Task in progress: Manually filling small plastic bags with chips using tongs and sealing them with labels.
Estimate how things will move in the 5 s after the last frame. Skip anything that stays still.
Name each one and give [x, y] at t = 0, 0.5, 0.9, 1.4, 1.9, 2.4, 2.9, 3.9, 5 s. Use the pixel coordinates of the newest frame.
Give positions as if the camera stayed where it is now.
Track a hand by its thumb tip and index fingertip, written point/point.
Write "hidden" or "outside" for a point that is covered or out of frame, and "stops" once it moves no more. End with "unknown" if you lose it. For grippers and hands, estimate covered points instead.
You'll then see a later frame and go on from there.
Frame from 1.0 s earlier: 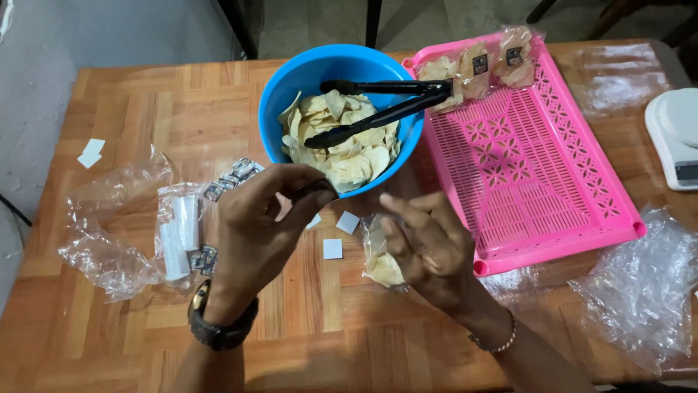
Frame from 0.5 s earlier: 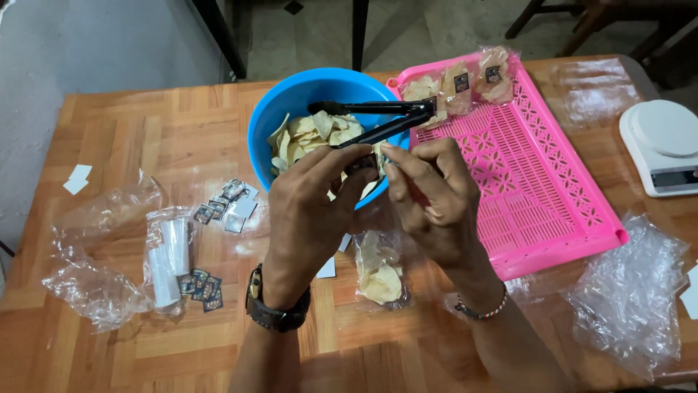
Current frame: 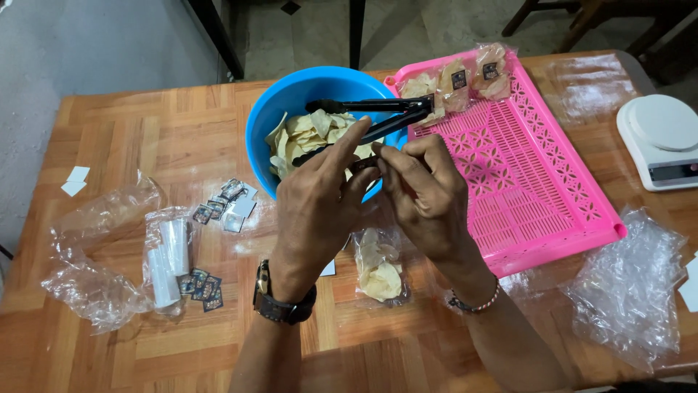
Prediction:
black square label sticker: [365, 163] [362, 154] [366, 154] [376, 154] [388, 165] [377, 172] [384, 176] [399, 184] [379, 237]
left hand: [374, 167]/[366, 122] [367, 161]/[365, 132] [371, 161]/[369, 140] [376, 162]/[377, 137] [380, 154]/[386, 134] [369, 155]/[381, 138] [376, 168]/[393, 155] [328, 162]/[336, 162] [378, 245]/[372, 241]
right hand: [384, 161]/[380, 145] [385, 157]/[376, 146] [383, 160]/[378, 145] [387, 159]/[385, 148] [395, 150]/[392, 143] [389, 160]/[388, 155] [393, 168]/[390, 161] [414, 178]/[415, 175] [385, 232]/[366, 211]

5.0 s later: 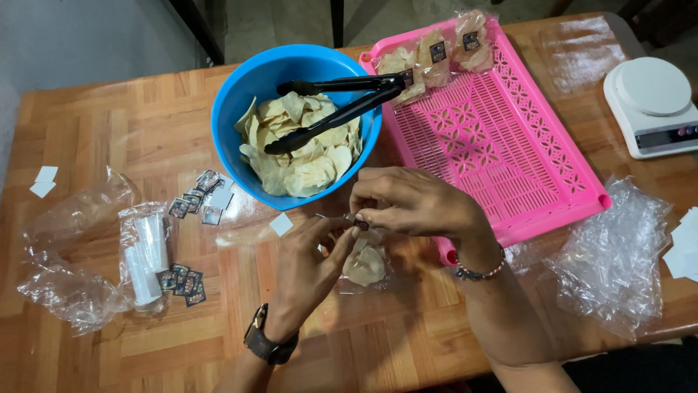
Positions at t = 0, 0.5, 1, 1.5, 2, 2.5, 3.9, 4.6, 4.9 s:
small clear bag of chips: [364, 258] [364, 258] [364, 258] [364, 258] [364, 258] [365, 260] [347, 237] [341, 219] [346, 212]
black square label sticker: [358, 223] [356, 214] [360, 212] [369, 197] [366, 192] [372, 200] [355, 236] [350, 223] [355, 222]
left hand: [357, 231]/[352, 227] [343, 218]/[348, 217] [349, 221]/[348, 208] [367, 244]/[329, 223] [346, 215]/[335, 217] [347, 232]/[338, 239] [333, 198]/[329, 205] [319, 189]/[309, 197] [325, 184]/[314, 189]
right hand: [362, 217]/[342, 197] [367, 207]/[371, 196] [369, 203]/[388, 206] [378, 188]/[387, 191] [378, 186]/[388, 187] [384, 192]/[397, 193] [352, 233]/[368, 210] [348, 229]/[363, 145] [358, 226]/[350, 194]

